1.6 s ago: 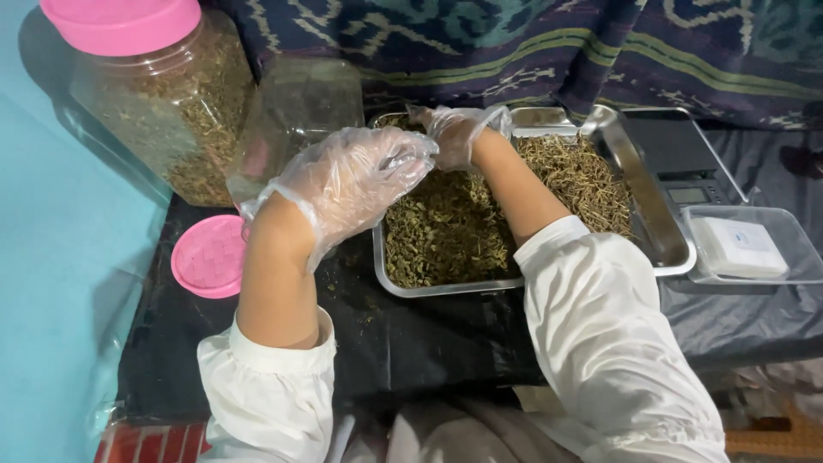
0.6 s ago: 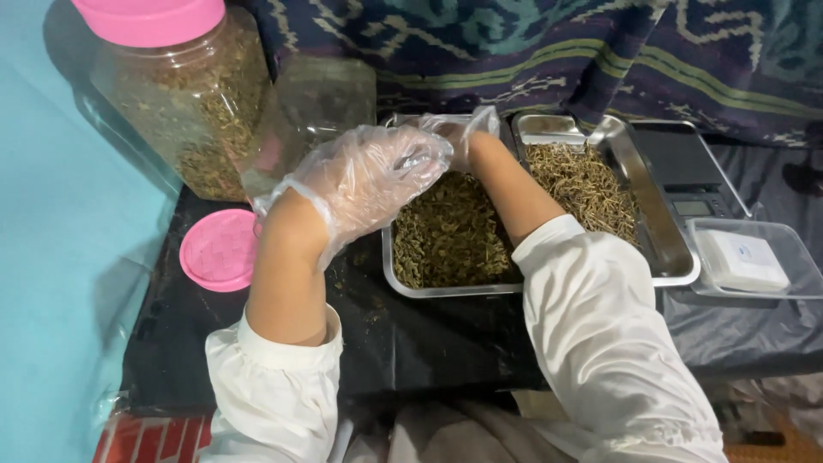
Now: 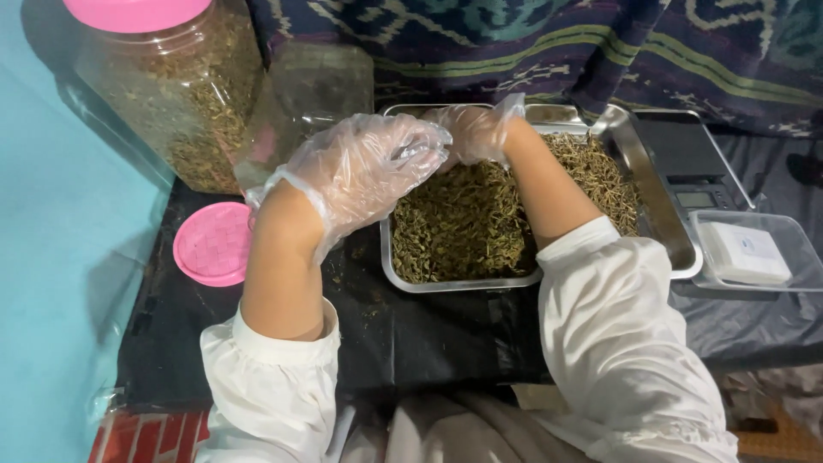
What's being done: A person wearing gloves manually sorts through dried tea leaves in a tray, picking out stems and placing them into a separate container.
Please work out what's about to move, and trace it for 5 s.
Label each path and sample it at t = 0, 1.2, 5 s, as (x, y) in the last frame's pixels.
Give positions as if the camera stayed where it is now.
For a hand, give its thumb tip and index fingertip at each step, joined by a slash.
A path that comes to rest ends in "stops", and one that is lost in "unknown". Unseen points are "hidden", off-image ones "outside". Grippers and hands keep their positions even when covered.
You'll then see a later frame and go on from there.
right hand: (457, 157)/(429, 118) (474, 223)/(474, 159) (505, 190)/(511, 207)

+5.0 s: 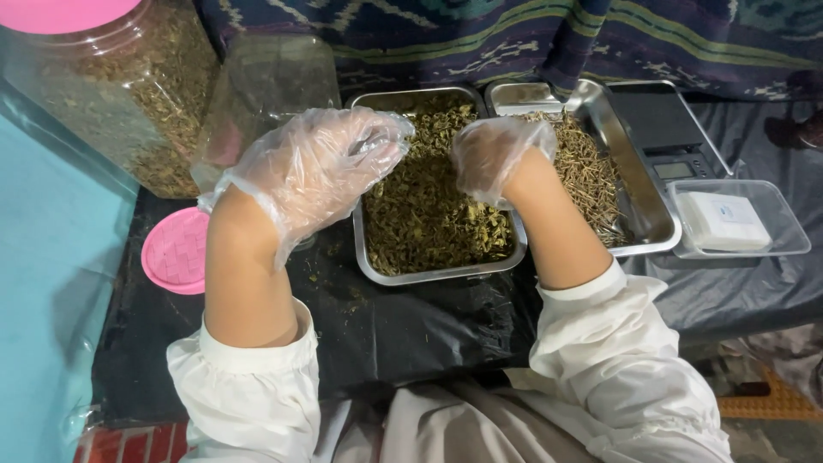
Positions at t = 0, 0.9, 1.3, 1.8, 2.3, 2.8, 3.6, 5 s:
right hand: (479, 175)/(486, 192) (552, 125)/(470, 132) (502, 164)/(477, 145) (492, 151)/(453, 127) (576, 128)/(572, 125) (611, 140)/(546, 110) (464, 106)/(431, 101) (522, 122)/(483, 121)

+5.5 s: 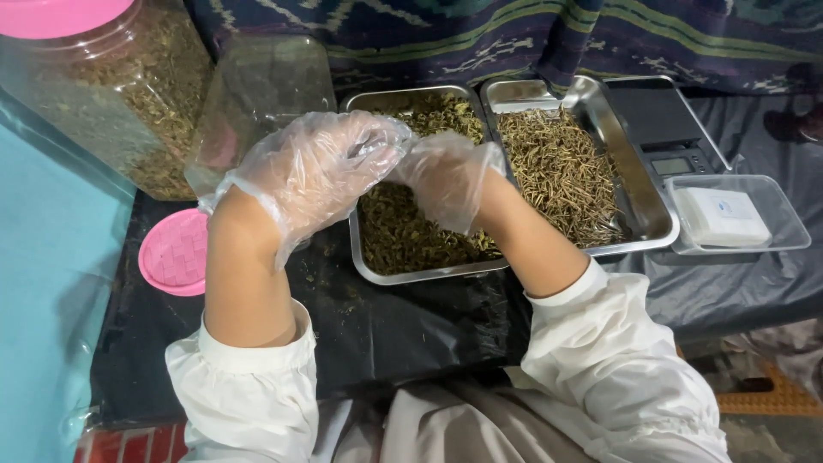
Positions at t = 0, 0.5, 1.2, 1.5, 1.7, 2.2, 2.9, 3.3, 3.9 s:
small bunch of dried tea leaves: hidden hidden hidden hidden hidden (448, 130) (407, 128) (377, 121) (387, 122)
left hand: (388, 150)/(401, 138) (409, 118)/(420, 86) (377, 86)/(397, 79) (369, 82)/(377, 68) (364, 75)/(377, 66) (354, 69)/(388, 69) (396, 100)/(425, 100) (347, 81)/(368, 91) (353, 82)/(380, 90)
right hand: (422, 171)/(423, 188) (455, 131)/(436, 123) (460, 147)/(436, 132) (443, 132)/(432, 137) (448, 188)/(428, 157) (495, 110)/(451, 122) (434, 123)/(417, 85) (430, 162)/(418, 176) (487, 128)/(456, 114)

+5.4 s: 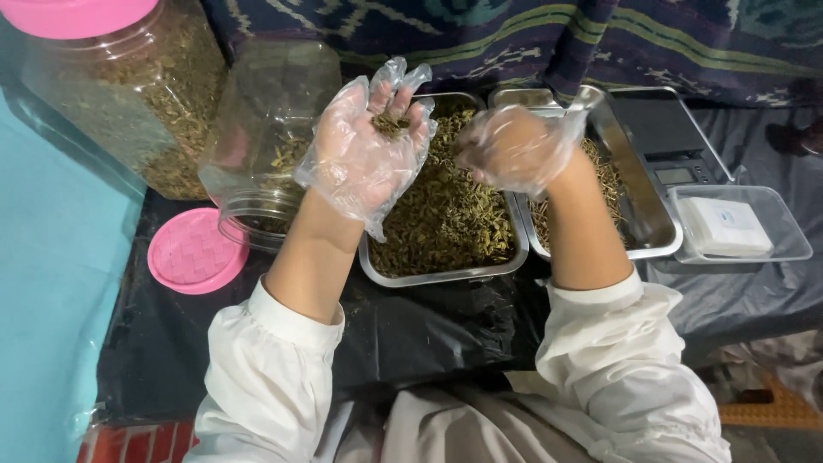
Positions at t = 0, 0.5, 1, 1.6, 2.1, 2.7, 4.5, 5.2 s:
small bunch of dried tea leaves: (390, 125) (402, 135) (400, 131) (424, 141) (407, 126) (373, 108) (376, 119) (376, 118)
left hand: (358, 84)/(385, 91) (377, 95)/(398, 104) (375, 89)/(394, 100) (406, 98)/(450, 102) (381, 88)/(414, 84) (337, 68)/(364, 75) (365, 88)/(366, 91) (350, 80)/(369, 85)
right hand: (484, 123)/(458, 139) (478, 134)/(461, 136) (433, 149)/(427, 143) (447, 148)/(412, 128) (499, 94)/(475, 94) (488, 182)/(432, 173) (457, 192)/(446, 195) (453, 164)/(459, 164)

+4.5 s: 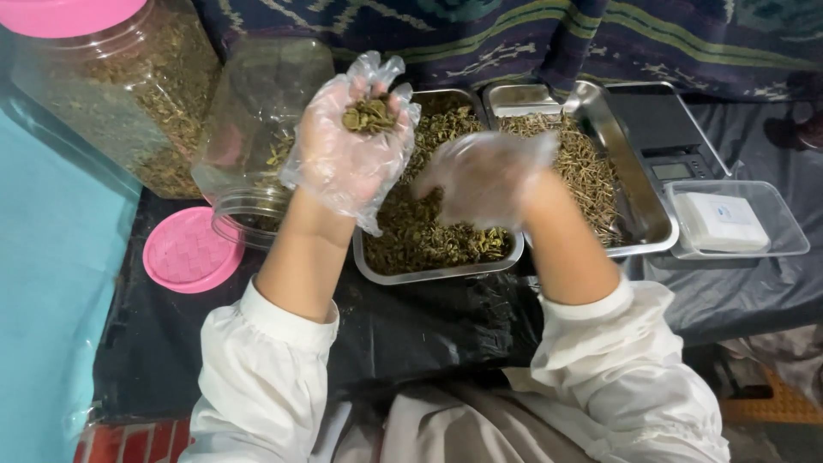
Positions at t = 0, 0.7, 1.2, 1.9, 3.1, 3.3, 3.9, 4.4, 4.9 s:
small bunch of dried tea leaves: (369, 117) (369, 116) (367, 115) (367, 112) (367, 114) (368, 115) (371, 119) (375, 122) (420, 154)
left hand: (357, 86)/(359, 89) (342, 78)/(361, 82) (342, 79)/(358, 82) (339, 75)/(357, 81) (339, 74)/(358, 81) (339, 76)/(358, 81) (350, 79)/(360, 87) (360, 82)/(368, 91) (420, 125)/(441, 124)
right hand: (450, 189)/(441, 193) (448, 161)/(455, 161) (434, 123)/(439, 125) (490, 135)/(447, 141) (418, 165)/(411, 172) (417, 163)/(410, 171) (451, 126)/(444, 126) (457, 91)/(450, 105) (444, 145)/(418, 111)

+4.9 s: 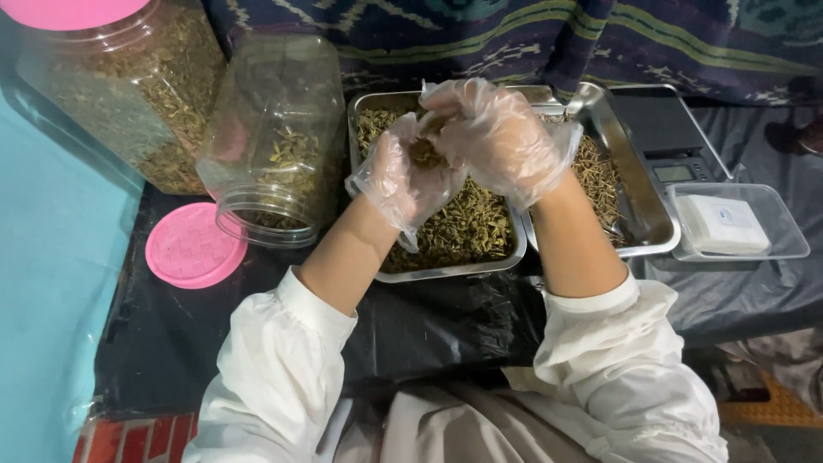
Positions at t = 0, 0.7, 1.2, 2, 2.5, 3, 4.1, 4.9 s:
small bunch of dried tea leaves: (426, 153) (369, 117) (357, 106) (354, 104) (354, 104) (357, 104) (364, 110) (416, 141)
left hand: (427, 124)/(448, 123) (366, 88)/(365, 88) (334, 78)/(347, 81) (327, 76)/(345, 78) (329, 73)/(345, 77) (330, 73)/(347, 77) (347, 79)/(355, 84) (406, 110)/(413, 121)
right hand: (451, 144)/(425, 110) (458, 198)/(479, 193) (460, 193)/(440, 222) (460, 183)/(460, 173) (525, 130)/(476, 125) (454, 181)/(479, 185) (584, 98)/(463, 126) (509, 114)/(475, 93)

